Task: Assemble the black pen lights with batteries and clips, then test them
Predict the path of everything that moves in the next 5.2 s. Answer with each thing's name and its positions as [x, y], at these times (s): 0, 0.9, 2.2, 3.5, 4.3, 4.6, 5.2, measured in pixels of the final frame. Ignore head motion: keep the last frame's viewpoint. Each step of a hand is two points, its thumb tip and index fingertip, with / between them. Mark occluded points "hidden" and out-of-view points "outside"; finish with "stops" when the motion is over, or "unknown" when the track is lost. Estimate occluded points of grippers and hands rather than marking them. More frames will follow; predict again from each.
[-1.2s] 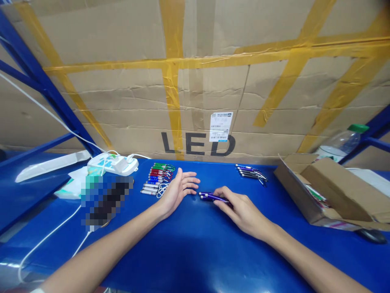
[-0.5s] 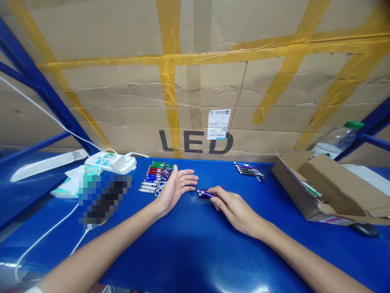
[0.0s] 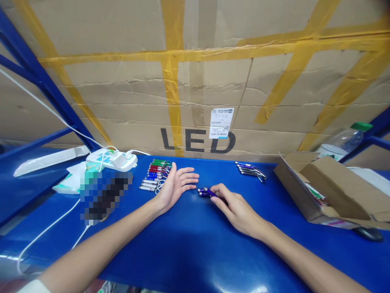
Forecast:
left hand: [175, 160]/[195, 169] [208, 198]/[209, 194] [205, 200]/[208, 195] [206, 197]/[208, 194] [203, 193]/[204, 191] [201, 191]/[204, 188] [201, 193]/[207, 188]
right hand: [211, 196]/[210, 196] [208, 205]/[205, 202] [222, 183]/[221, 186] [217, 187]/[210, 176] [216, 188]/[213, 181] [218, 188]/[218, 188] [218, 188]/[219, 192]

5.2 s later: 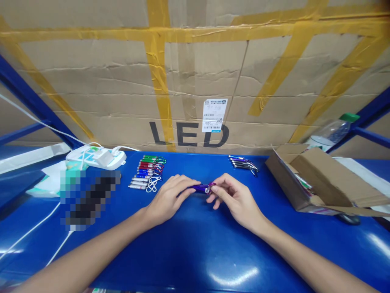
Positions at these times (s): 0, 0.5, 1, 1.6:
right hand: [211, 185]/[212, 189] [213, 188]/[211, 192] [206, 192]/[203, 189] [210, 193]/[201, 187]

